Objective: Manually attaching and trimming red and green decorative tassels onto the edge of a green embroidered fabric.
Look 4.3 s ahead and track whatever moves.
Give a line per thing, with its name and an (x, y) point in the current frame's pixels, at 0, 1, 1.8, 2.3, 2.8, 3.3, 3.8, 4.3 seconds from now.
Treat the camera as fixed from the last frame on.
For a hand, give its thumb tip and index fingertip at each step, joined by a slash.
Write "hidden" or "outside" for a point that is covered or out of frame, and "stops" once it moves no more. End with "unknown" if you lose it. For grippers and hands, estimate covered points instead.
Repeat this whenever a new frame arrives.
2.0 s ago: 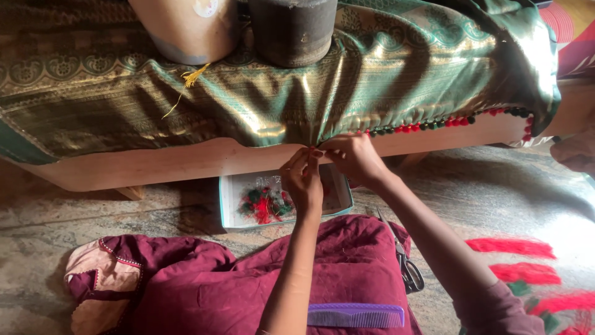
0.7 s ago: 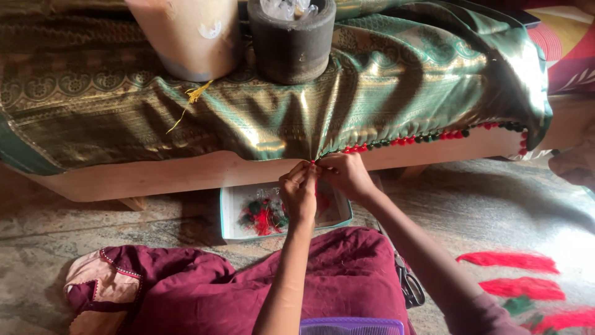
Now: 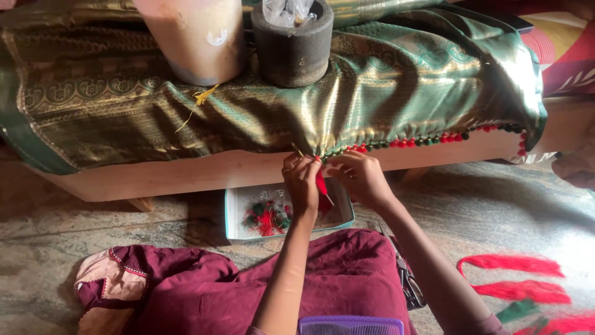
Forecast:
left hand: (317, 162)/(321, 166) (324, 168)/(322, 166) (324, 166)/(319, 164) (323, 165)/(319, 163) (321, 161)/(322, 154) (320, 159)/(323, 157) (327, 159)/(323, 158) (321, 159)/(320, 164)
right hand: (335, 167)/(330, 159) (328, 151)/(331, 158) (334, 168)/(331, 168) (332, 159)/(328, 159) (332, 157)/(327, 157) (331, 164)/(333, 164) (333, 162)/(332, 156) (328, 164)/(332, 159)

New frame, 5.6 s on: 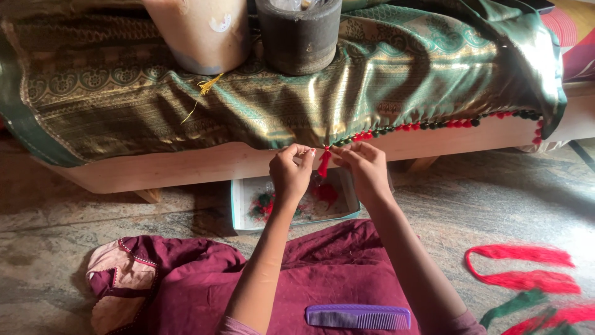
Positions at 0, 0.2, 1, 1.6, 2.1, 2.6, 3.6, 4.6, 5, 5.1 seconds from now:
red tassel thread bundle with needle: (324, 166) (321, 170) (331, 170) (323, 166) (331, 172) (332, 160) (333, 158) (322, 156) (318, 157) (316, 159)
left hand: (313, 149)/(308, 151) (312, 149)/(308, 151) (332, 146)/(331, 147) (309, 144)/(304, 148) (335, 148)/(333, 146) (321, 150)/(319, 145) (317, 134)/(326, 142) (332, 151)/(314, 145) (314, 149)/(310, 153) (312, 150)/(308, 153)
right hand: (344, 149)/(342, 149) (344, 148)/(342, 147) (340, 147)/(338, 144) (344, 146)/(343, 149) (342, 144)/(342, 143) (334, 143)/(330, 137) (348, 138)/(350, 135) (340, 286)/(338, 284) (423, 310)/(420, 305) (429, 304)/(427, 299)

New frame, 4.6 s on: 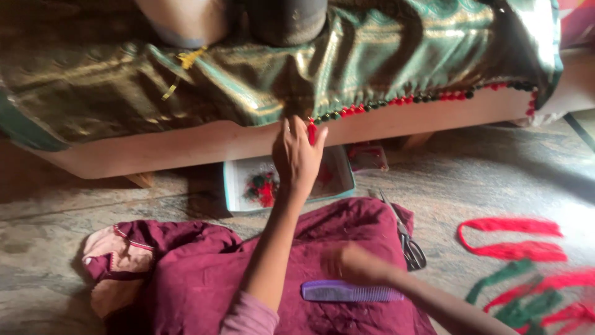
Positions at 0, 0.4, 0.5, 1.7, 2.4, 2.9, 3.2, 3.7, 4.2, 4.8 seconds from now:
red tassel thread bundle with needle: (312, 135) (310, 136) (308, 138) (304, 141) hidden hidden hidden (306, 132) (313, 147) (309, 158)
black-handled scissors: (405, 236) (405, 236) (405, 236) (359, 196) (356, 182) (354, 179) (355, 180) (373, 184) (395, 169) (386, 146)
left hand: (324, 129)/(304, 123) (304, 127)/(300, 132) (302, 129)/(298, 132) (292, 131)/(294, 132) (294, 131)/(291, 135) (294, 132)/(292, 136) (294, 134)/(292, 137) (299, 123)/(291, 120) (307, 121)/(311, 123) (308, 133)/(318, 134)
right hand: (334, 266)/(332, 265) (417, 285)/(413, 280) (422, 279)/(420, 274) (374, 223)/(370, 223) (372, 201)/(368, 208) (371, 198)/(365, 205) (368, 202)/(366, 205) (387, 209)/(389, 214) (406, 195)/(417, 196) (406, 182)/(418, 158)

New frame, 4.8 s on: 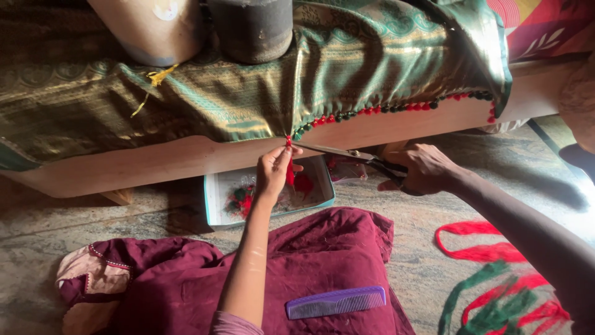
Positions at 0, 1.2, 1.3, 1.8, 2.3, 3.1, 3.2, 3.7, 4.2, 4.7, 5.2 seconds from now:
red tassel thread bundle with needle: (290, 170) (287, 168) (287, 169) (287, 171) (278, 174) (282, 181) (285, 187) (327, 249) stops
black-handled scissors: (360, 156) (350, 148) (350, 148) (349, 150) (384, 223) hidden hidden hidden hidden hidden hidden
left hand: (289, 147)/(299, 148) (287, 149)/(297, 149) (287, 149)/(297, 149) (288, 149)/(296, 149) (275, 156)/(282, 155) (268, 164)/(277, 162) (264, 167)/(272, 167) (249, 179)/(246, 181) (278, 130)/(281, 134) (289, 138)/(299, 140) (269, 133)/(281, 131)
right hand: (381, 189)/(391, 167) (376, 176)/(391, 156) (377, 178)/(392, 155) (380, 177)/(392, 157) (372, 236)/(383, 228) (297, 208)/(298, 201) (306, 217)/(308, 221) (366, 218)/(362, 217) (448, 110)/(436, 111) (472, 99)/(455, 100) (461, 105)/(453, 107)

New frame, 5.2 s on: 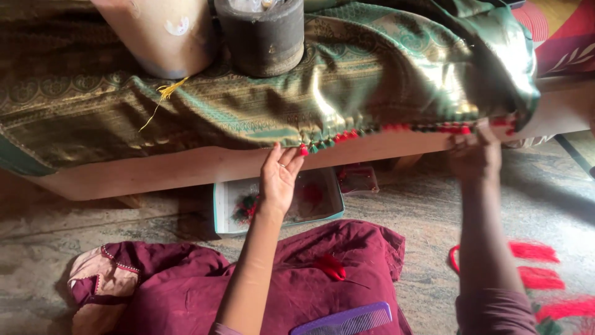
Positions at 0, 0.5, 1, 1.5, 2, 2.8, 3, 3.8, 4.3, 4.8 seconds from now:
left hand: (275, 144)/(288, 143) (303, 154)/(303, 152) (277, 141)/(302, 135) (316, 149)/(316, 152) (286, 137)/(311, 137) (294, 145)/(305, 144) (280, 145)/(308, 139) (314, 150)/(314, 152) (314, 149)/(315, 150) (274, 138)/(309, 129)
right hand: (480, 118)/(471, 120) (335, 142)/(335, 139) (352, 149)/(353, 143) (414, 123)/(406, 126) (417, 121)/(409, 124) (417, 122)/(411, 125) (418, 121)/(412, 124) (339, 146)/(337, 146) (332, 158)/(335, 161) (409, 131)/(384, 135)

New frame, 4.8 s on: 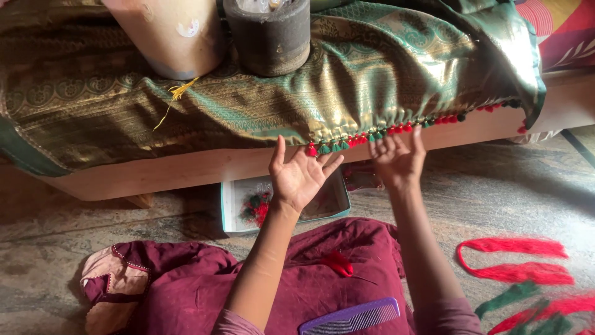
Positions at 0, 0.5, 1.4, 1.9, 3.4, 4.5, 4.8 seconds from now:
red tassel thread bundle with needle: (338, 264) (338, 264) (341, 259) (325, 190) (314, 168) (307, 170) (303, 168)
left hand: (277, 137)/(312, 127) (283, 130)/(324, 131) (310, 155)/(306, 147) (298, 141)/(300, 147) (298, 140)/(289, 156) (297, 139)/(299, 148) (297, 141)/(304, 145)
right hand: (413, 128)/(388, 132) (407, 158)/(402, 160) (363, 271)/(359, 280) (323, 186)/(319, 182) (310, 154)/(309, 152) stops

